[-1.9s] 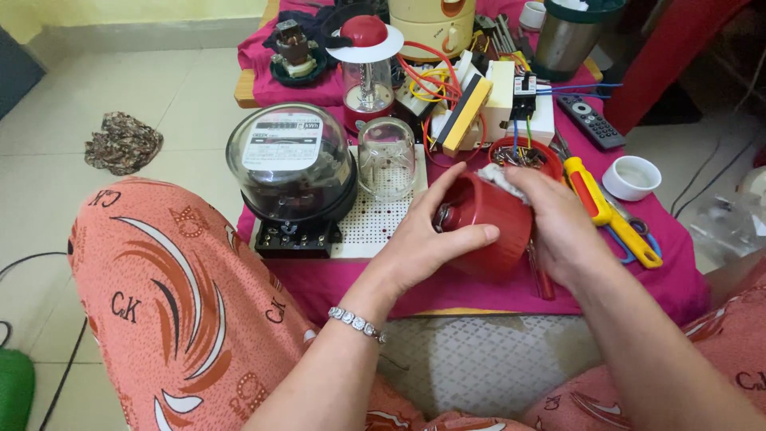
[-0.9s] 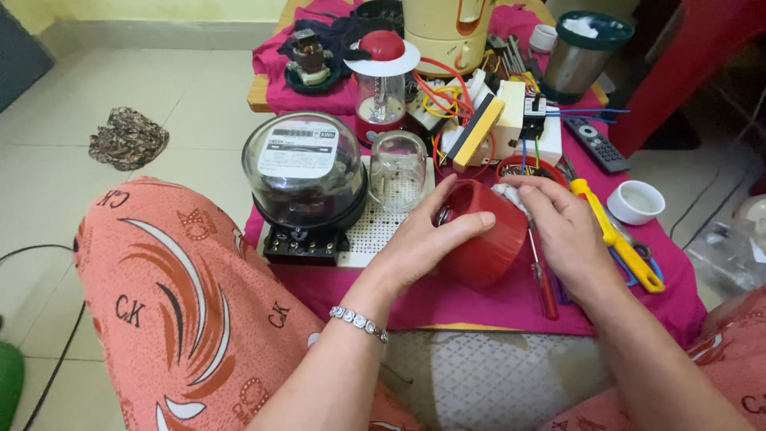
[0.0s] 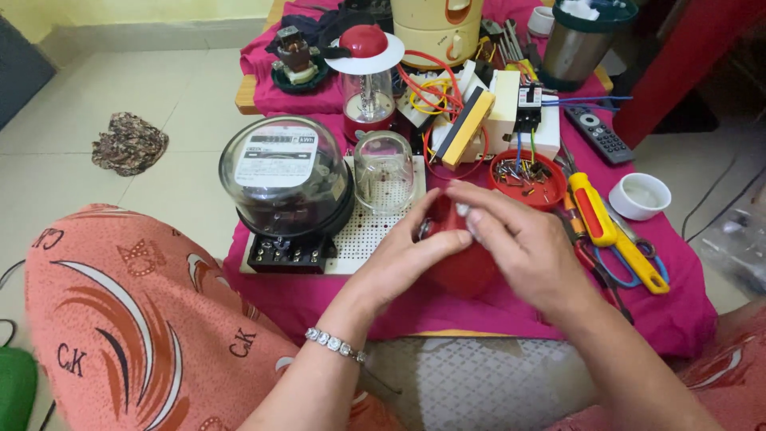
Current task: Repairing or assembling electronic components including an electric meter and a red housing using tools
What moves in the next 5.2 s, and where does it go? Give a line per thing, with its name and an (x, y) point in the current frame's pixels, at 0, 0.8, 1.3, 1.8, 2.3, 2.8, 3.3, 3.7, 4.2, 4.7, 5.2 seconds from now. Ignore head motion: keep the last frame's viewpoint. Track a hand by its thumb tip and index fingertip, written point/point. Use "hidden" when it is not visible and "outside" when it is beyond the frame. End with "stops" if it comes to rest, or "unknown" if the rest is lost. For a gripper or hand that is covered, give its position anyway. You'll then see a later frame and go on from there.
red blender blade base: (463, 247) (474, 253) (481, 242) (465, 233) (472, 241) (488, 258) (473, 248) (492, 254) (459, 223) (478, 247) (496, 257)
small white cleaning rag: (467, 213) (491, 221) (505, 213) (485, 211) (489, 216) (504, 215) (487, 216) (512, 218) (478, 208) (491, 216) (508, 214)
left hand: (475, 239)/(443, 188) (485, 265)/(455, 195) (491, 284)/(454, 174) (476, 228)/(424, 187) (490, 260)/(441, 183) (499, 296)/(463, 196) (487, 273)/(448, 189) (500, 306)/(475, 191) (498, 241)/(430, 173) (487, 287)/(450, 187) (495, 307)/(473, 196)
right hand: (476, 221)/(452, 197) (487, 209)/(468, 193) (501, 198)/(494, 182) (475, 210)/(468, 181) (494, 206)/(476, 192) (493, 202)/(489, 194) (490, 206)/(476, 193) (512, 203)/(502, 199) (472, 213)/(464, 181) (500, 206)/(486, 197) (518, 200)/(504, 208)

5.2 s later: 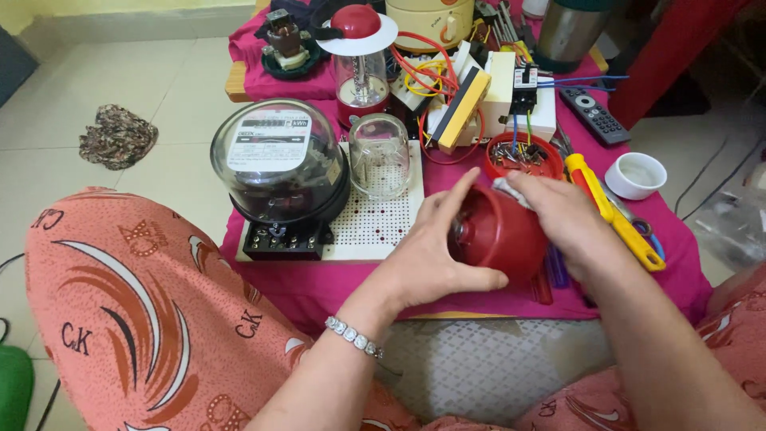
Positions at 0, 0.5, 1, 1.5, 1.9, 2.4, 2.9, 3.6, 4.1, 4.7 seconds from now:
red blender blade base: (498, 235) (487, 201) (500, 229) (474, 213) (493, 233) (482, 217) (488, 219) (502, 227) (471, 206) (471, 213)
small white cleaning rag: (510, 192) (521, 180) (511, 187) (472, 195) (490, 188) (503, 190) (511, 185) (525, 182) (500, 180) (489, 191)
left hand: (498, 282)/(474, 173) (503, 247)/(431, 158) (502, 281)/(479, 171) (487, 252)/(439, 156) (497, 286)/(468, 161) (492, 266)/(464, 149) (501, 249)/(442, 147) (502, 288)/(497, 166) (477, 203)/(426, 166) (485, 245)/(435, 155)
right hand: (520, 176)/(505, 186) (524, 170)/(512, 152) (519, 172)/(501, 176) (475, 195)/(464, 172) (499, 186)/(487, 175) (488, 197)/(478, 179) (515, 175)/(499, 170) (530, 175)/(509, 164) (502, 174)/(487, 149) (498, 185)/(480, 167)

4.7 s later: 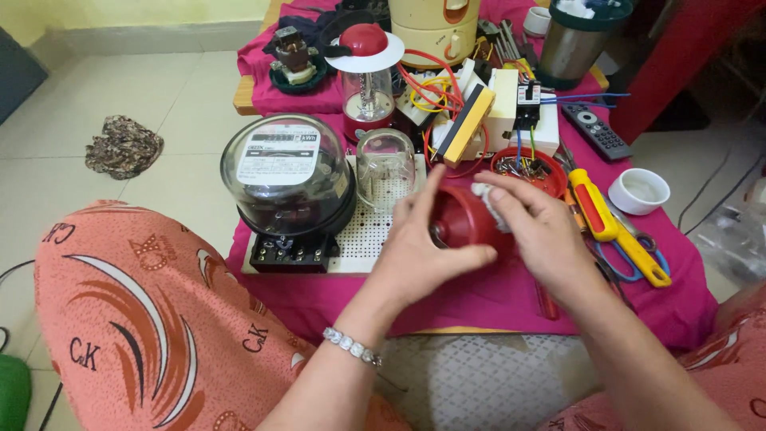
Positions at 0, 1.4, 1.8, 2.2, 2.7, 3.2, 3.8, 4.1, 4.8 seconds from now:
red blender blade base: (473, 226) (474, 212) (470, 222) (497, 254) (482, 232) (498, 252) (478, 212) (475, 218) (477, 220)
small white cleaning rag: (491, 205) (507, 198) (487, 205) (506, 207) (489, 205) (516, 205) (527, 199) (517, 202) (517, 220)
left hand: (488, 258)/(438, 169) (505, 248)/(421, 170) (499, 255)/(428, 162) (509, 308)/(489, 185) (503, 277)/(451, 167) (507, 311)/(504, 188) (494, 234)/(420, 162) (491, 234)/(416, 167) (461, 201)/(452, 179)
right hand: (499, 199)/(481, 181) (513, 188)/(497, 169) (488, 199)/(475, 182) (513, 199)/(500, 203) (494, 198)/(483, 186) (521, 193)/(512, 211) (532, 175)/(496, 179) (525, 183)/(512, 184) (524, 198)/(503, 189)

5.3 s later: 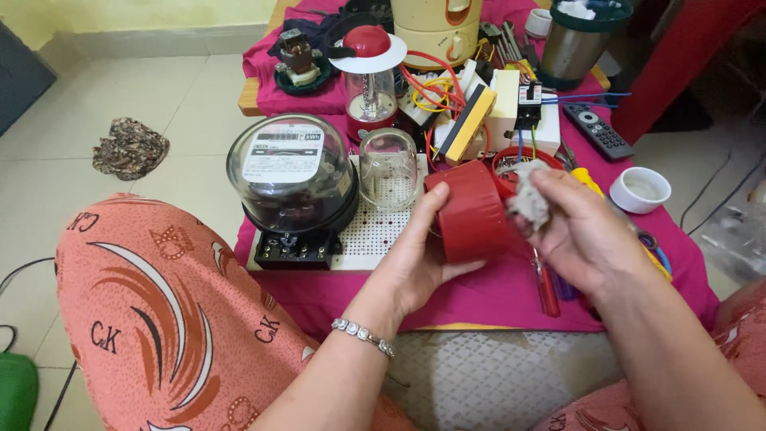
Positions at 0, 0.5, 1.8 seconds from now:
red blender blade base: (470, 212) (450, 202) (466, 211)
small white cleaning rag: (529, 198) (489, 205) (501, 185)
left hand: (439, 189)/(465, 189) (406, 174)/(451, 188) (428, 179)/(461, 188)
right hand: (539, 174)/(528, 173) (505, 201)/(485, 189) (508, 198)/(505, 168)

